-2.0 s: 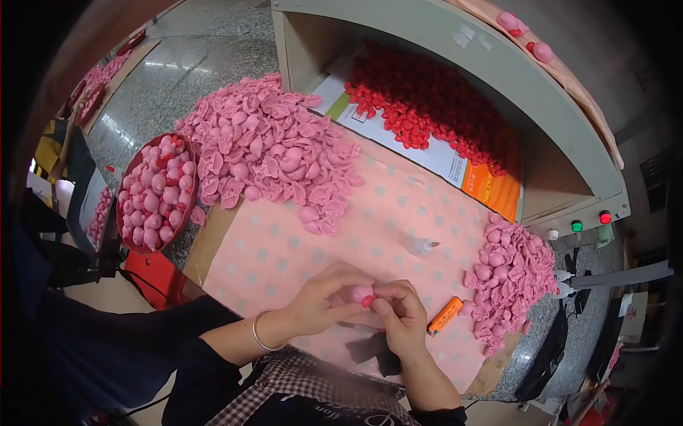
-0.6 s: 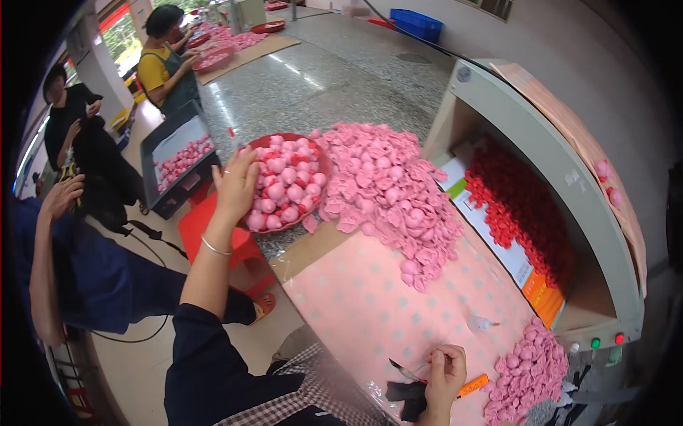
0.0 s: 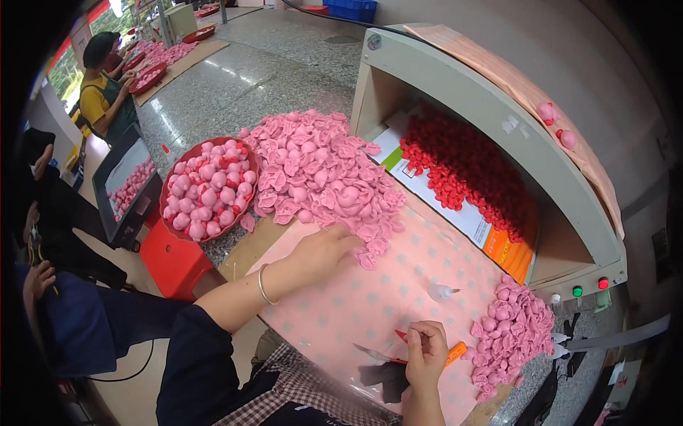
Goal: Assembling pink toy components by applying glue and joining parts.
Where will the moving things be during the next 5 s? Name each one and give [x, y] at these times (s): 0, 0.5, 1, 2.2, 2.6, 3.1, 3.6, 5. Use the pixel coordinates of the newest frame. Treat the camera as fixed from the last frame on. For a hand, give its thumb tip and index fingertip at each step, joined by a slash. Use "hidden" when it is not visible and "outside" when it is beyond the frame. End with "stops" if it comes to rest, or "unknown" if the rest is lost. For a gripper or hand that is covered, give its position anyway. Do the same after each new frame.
pink toy half shell: hidden [432, 259] [435, 261] [449, 302] [442, 296] [437, 300] [436, 293] [438, 277]
red toy feet piece: hidden hidden hidden [465, 311] [451, 303] [444, 300] [441, 296] [440, 280]
left hand: [352, 260]/[359, 245] [428, 259]/[436, 258] [431, 251]/[440, 252] [446, 309]/[456, 298] [438, 304]/[451, 289] [434, 308]/[441, 294] [436, 303]/[440, 291] [434, 269]/[448, 273]
right hand: [413, 332]/[413, 328] [524, 309]/[527, 302] [498, 198]/[504, 194] [471, 313]/[471, 305] [455, 306]/[456, 299] [447, 303]/[449, 298] [447, 297]/[446, 294] [470, 288]/[482, 267]

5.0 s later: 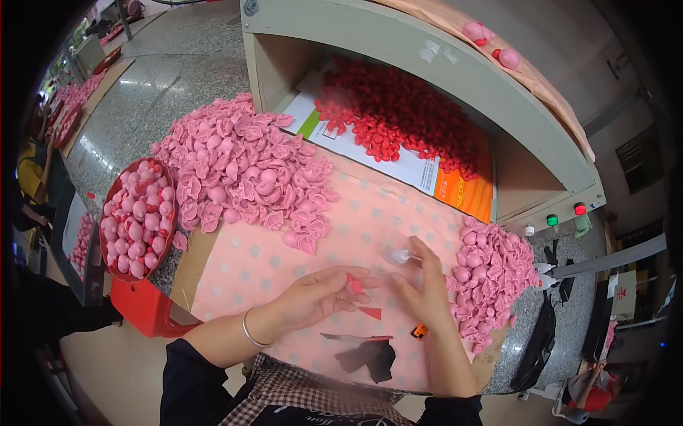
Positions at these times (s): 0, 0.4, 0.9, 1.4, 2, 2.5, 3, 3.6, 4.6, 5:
pink toy half shell: [351, 282] [353, 282] [362, 294] [368, 286] [370, 288] [369, 291] [370, 292] [372, 292] [371, 285] [366, 280]
red toy feet piece: [355, 286] [344, 291] [353, 302] [360, 294] [362, 297] [360, 301] [361, 302] [364, 301] [365, 294] [361, 290]
small glue bottle: [398, 255] [451, 279] [421, 313] [411, 315] [409, 318] [408, 320] [409, 320] [414, 319] stops
left hand: [341, 275]/[366, 272] [333, 279]/[361, 265] [341, 285]/[370, 278] [350, 278]/[378, 272] [353, 281]/[378, 274] [351, 285]/[378, 277] [352, 287]/[379, 279] [353, 286]/[380, 278] [352, 281]/[376, 271] [348, 278]/[372, 267]
right hand: [407, 277]/[418, 247] [451, 287]/[449, 260] [420, 324]/[430, 307] [409, 321]/[423, 306] [407, 322]/[423, 307] [403, 327]/[422, 311] [404, 327]/[423, 311] [413, 326]/[431, 311] [417, 325]/[433, 313] [417, 320]/[431, 307]

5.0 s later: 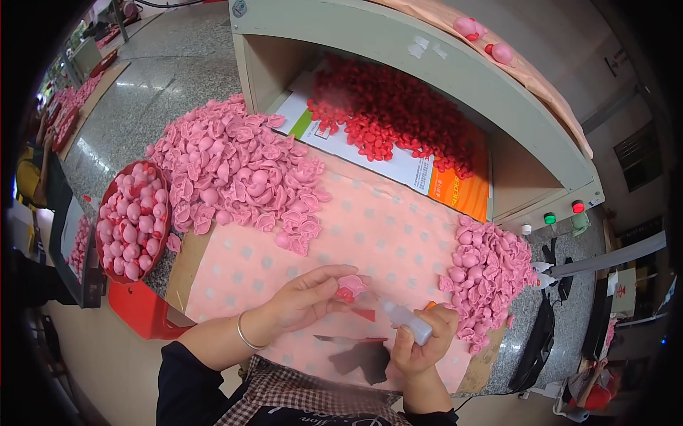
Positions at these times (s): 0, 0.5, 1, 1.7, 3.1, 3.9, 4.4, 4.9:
pink toy half shell: [350, 284] [348, 288] [343, 290] [348, 288] [330, 287] [325, 289] [325, 293] [324, 306]
red toy feet piece: [345, 294] [342, 298] [336, 297] [341, 297] [323, 296] [318, 298] [317, 301] [313, 310]
small glue bottle: [407, 322] [407, 325] [405, 330] [407, 327] [399, 310] [396, 311] [370, 330] [376, 324]
left hand: [331, 282]/[356, 270] [330, 285]/[353, 271] [322, 283]/[350, 274] [327, 283]/[353, 271] [308, 285]/[330, 266] [301, 285]/[327, 270] [301, 287]/[330, 277] [301, 290]/[334, 290]
right hand: [401, 326]/[416, 313] [402, 329]/[417, 316] [405, 332]/[418, 318] [404, 328]/[416, 317] [414, 302]/[407, 299] [419, 302]/[410, 300] [383, 329]/[391, 316] [400, 317]/[399, 307]

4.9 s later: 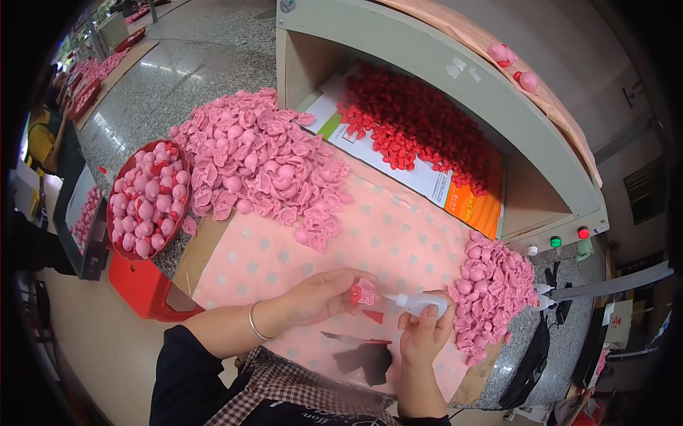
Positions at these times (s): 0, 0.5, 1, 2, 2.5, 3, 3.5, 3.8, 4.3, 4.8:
pink toy half shell: [365, 291] [366, 294] [367, 297] [358, 297] [352, 288] [243, 375] [220, 404] [248, 388] [388, 284] [399, 280]
red toy feet piece: [354, 294] [355, 294] [356, 296] [349, 291] [342, 283] [232, 369] [212, 398] [240, 383] [378, 286] [390, 282]
small glue bottle: [424, 305] [421, 302] [422, 300] [425, 301] [428, 283] [425, 250] [418, 244] stops
left hand: [347, 273]/[374, 277] [349, 272]/[377, 281] [351, 274]/[379, 284] [347, 269]/[375, 284] [334, 261]/[365, 276] [222, 350]/[261, 366] [195, 380]/[237, 398] [228, 367]/[269, 381] [372, 268]/[393, 274] [383, 265]/[401, 267]
right hand: [435, 305]/[432, 296] [428, 302]/[429, 294] [434, 301]/[434, 292] [435, 299]/[434, 291] [436, 287]/[431, 282] [330, 326]/[341, 307] [361, 404]/[367, 398] [384, 381]/[393, 369] [453, 293]/[456, 280] [450, 294]/[454, 281]

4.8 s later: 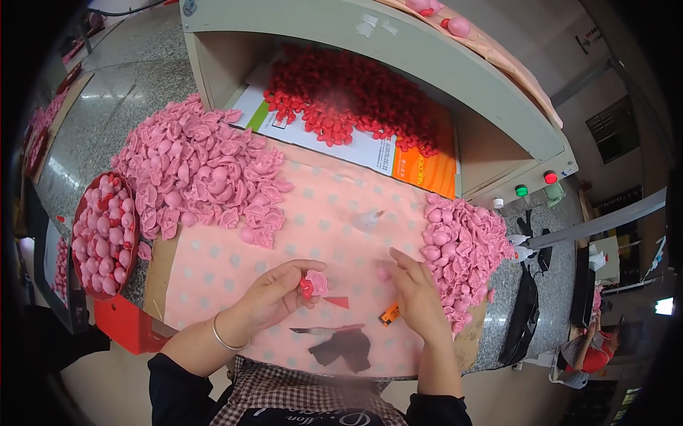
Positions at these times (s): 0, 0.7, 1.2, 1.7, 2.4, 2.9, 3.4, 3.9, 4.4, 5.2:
pink toy half shell: [317, 282] [308, 295] [308, 296] hidden hidden hidden hidden hidden hidden hidden
red toy feet piece: [306, 286] [301, 305] [303, 297] [302, 300] [301, 305] [293, 309] hidden hidden hidden [317, 313]
pink toy half shell: [383, 274] [354, 304] [312, 303] [307, 306] [315, 311] [308, 314] [325, 310] [331, 307] [311, 310] [308, 302]
left hand: [292, 270]/[320, 267] [286, 294]/[309, 280] [295, 304]/[312, 284] [297, 310]/[312, 290] [305, 320]/[316, 303] [304, 321]/[312, 310] [314, 317]/[322, 302] [318, 315]/[327, 300] [313, 323]/[323, 300] [304, 311]/[318, 289]
right hand: [393, 285]/[394, 270] [349, 315]/[360, 295] [311, 310]/[318, 293] [308, 316]/[311, 300] [315, 316]/[322, 299] [310, 316]/[316, 302] [337, 318]/[344, 308] [342, 316]/[349, 309] [325, 316]/[328, 311] [313, 315]/[323, 297]

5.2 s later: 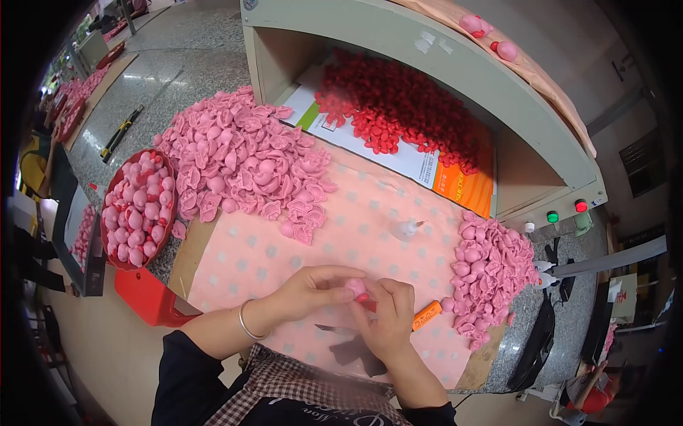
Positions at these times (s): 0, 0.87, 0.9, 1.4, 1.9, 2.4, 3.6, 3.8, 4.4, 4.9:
red toy feet piece: [362, 297] [354, 297] [353, 296] [364, 289] [368, 285] [377, 277] [362, 284] [363, 283] [327, 331] [317, 325]
pink toy half shell: [354, 286] [346, 287] [346, 286] [356, 279] [360, 276] [372, 274] [359, 276] [359, 277] [324, 327] [314, 322]
left hand: [350, 294]/[364, 275] [343, 296]/[355, 274] [343, 296]/[355, 274] [353, 288]/[363, 269] [356, 285]/[367, 265] [363, 267]/[383, 270] [352, 281]/[364, 272] [352, 279]/[359, 276] [319, 332]/[324, 325] [308, 327]/[313, 321]
right hand: [356, 300]/[371, 281] [348, 299]/[359, 282] [348, 299]/[359, 282] [358, 293]/[370, 275] [362, 291]/[376, 271] [367, 285]/[382, 260] [373, 290]/[371, 272] [373, 290]/[371, 274] [338, 337]/[337, 325] [325, 330]/[325, 322]

